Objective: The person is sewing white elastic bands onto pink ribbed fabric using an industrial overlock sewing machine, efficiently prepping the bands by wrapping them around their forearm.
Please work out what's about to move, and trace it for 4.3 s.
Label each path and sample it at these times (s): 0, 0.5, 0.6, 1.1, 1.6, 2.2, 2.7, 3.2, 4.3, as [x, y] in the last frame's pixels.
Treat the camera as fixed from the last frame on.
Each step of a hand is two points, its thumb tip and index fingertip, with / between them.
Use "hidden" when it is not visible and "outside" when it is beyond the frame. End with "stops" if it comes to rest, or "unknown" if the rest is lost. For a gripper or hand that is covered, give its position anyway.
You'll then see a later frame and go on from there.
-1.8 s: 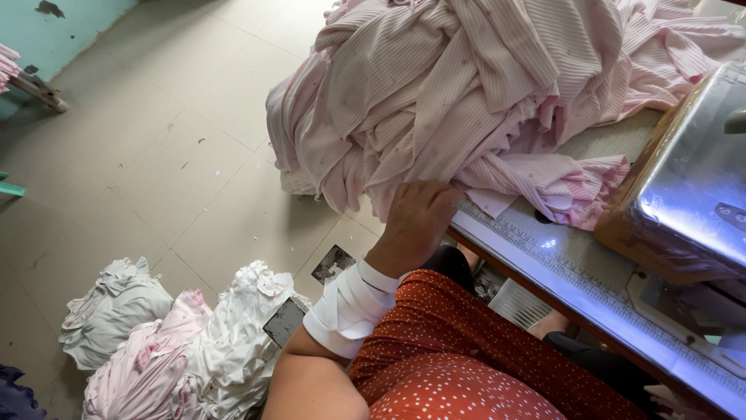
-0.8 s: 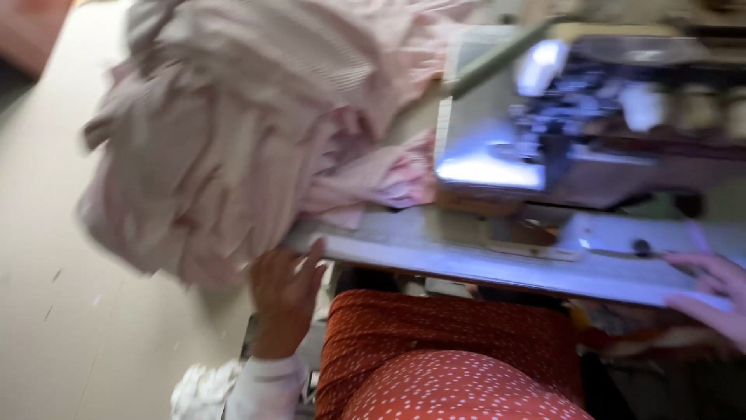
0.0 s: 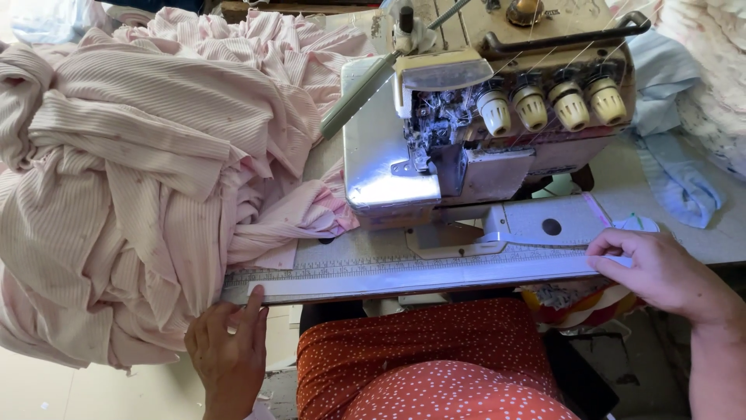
white elastic band: [429, 278] [398, 309] [389, 323] [422, 352] [426, 324] [438, 330] [427, 274] [427, 192] [339, 154]
left hand: [261, 310]/[257, 291] [173, 366]/[176, 364] [163, 365]/[164, 360] [423, 333]/[427, 328] [425, 329]/[412, 324] [412, 339]/[414, 315] [414, 293]/[410, 277] [397, 199]/[394, 202] [333, 166]/[348, 175]
right hand: [592, 262]/[591, 264] [597, 256]/[592, 253] [547, 263]/[548, 267] [445, 315]/[448, 321] [441, 328]/[431, 321] [441, 343]/[432, 336] [443, 270]/[446, 281] [451, 202]/[441, 185] [454, 260]/[445, 252]

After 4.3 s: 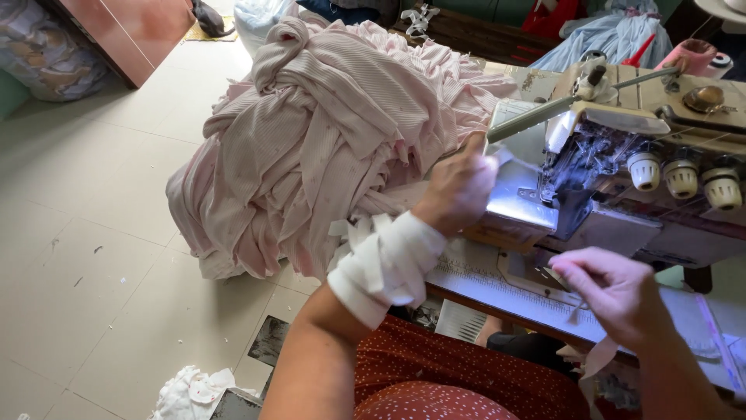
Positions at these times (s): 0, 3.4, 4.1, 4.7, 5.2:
white elastic band: hidden [512, 297] [515, 295] [482, 296] [510, 343]
left hand: [493, 161]/[495, 175] [361, 249]/[366, 236] [365, 256]/[371, 242] [333, 263]/[331, 262] [509, 335]/[509, 335]
right hand: [561, 275]/[554, 268] [684, 368]/[682, 329] [693, 358]/[685, 358] [645, 336]/[640, 341] [525, 333]/[523, 341]

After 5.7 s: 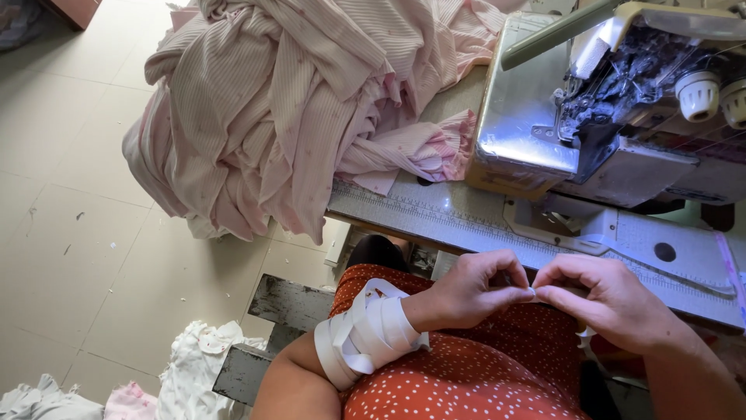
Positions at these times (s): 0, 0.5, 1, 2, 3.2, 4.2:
white elastic band: [530, 293] [532, 294] [575, 172] [600, 146] [609, 241] [563, 288]
left hand: [532, 299]/[523, 290] [530, 299]/[528, 292] [561, 170]/[538, 182] [571, 96]/[545, 117] [594, 275]/[582, 229] [572, 355]/[631, 354]
right hand: [541, 291]/[536, 297] [539, 295]/[538, 306] [584, 181]/[581, 175] [621, 159]/[624, 132] [631, 183]/[598, 191] [576, 233]/[583, 239]

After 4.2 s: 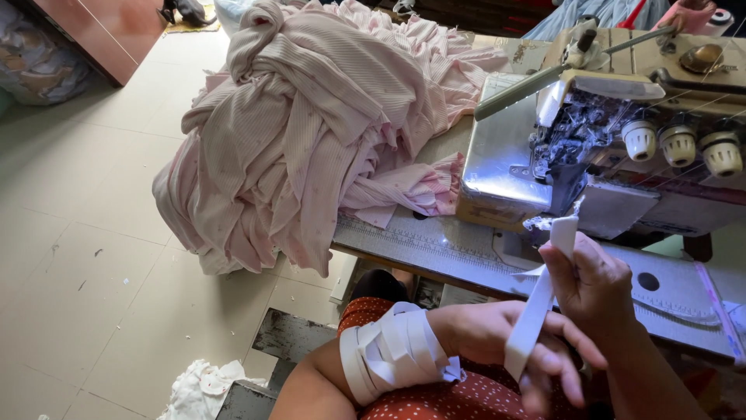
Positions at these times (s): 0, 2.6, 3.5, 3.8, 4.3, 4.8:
white elastic band: hidden [513, 279] [511, 278] [485, 287] [515, 325] [521, 321]
left hand: [545, 361]/[599, 360] [364, 252]/[365, 232] [363, 248]/[370, 236] [333, 256]/[331, 253] [503, 322]/[503, 319] [513, 318]/[504, 315]
right hand: [549, 255]/[557, 261] [684, 340]/[680, 309] [687, 326]/[688, 329] [681, 325]/[678, 328] [541, 315]/[539, 320] [537, 316]/[530, 321]

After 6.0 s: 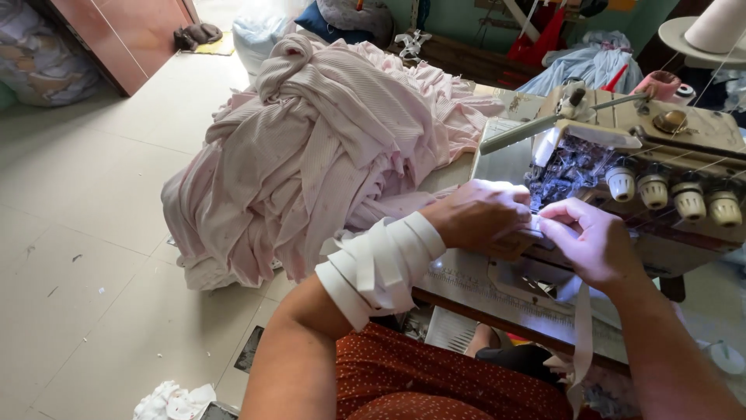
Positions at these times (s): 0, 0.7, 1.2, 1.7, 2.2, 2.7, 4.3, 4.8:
white elastic band: [535, 223] [541, 212] [551, 213] [499, 253] [573, 289] [535, 320] hidden hidden
white elastic band: hidden hidden hidden hidden hidden hidden [465, 301] [455, 289]
left hand: [524, 242]/[516, 227] [533, 206]/[521, 207] [529, 185]/[517, 192] [495, 289]/[510, 272] [537, 308]/[536, 302] [525, 363]/[559, 360] [350, 250]/[345, 237] [349, 260]/[351, 249]
right hand: [543, 225]/[539, 222] [558, 222]/[553, 206] [561, 217]/[566, 210] [528, 282]/[510, 268] [591, 250]/[580, 267] [543, 269]/[535, 279] unknown

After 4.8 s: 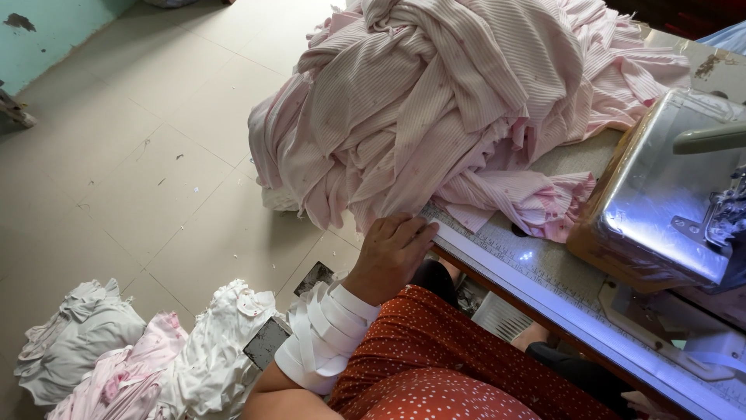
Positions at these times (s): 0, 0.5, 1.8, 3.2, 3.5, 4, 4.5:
white elastic band: [559, 312] [604, 338] [625, 344] [614, 411] [623, 408] [629, 399] [727, 288]
left hand: [431, 240]/[436, 229] [444, 238]/[452, 227] [454, 244]/[462, 232] [625, 409]/[626, 405] [633, 412]/[626, 399] [641, 408]/[636, 394] [700, 290]/[714, 286]

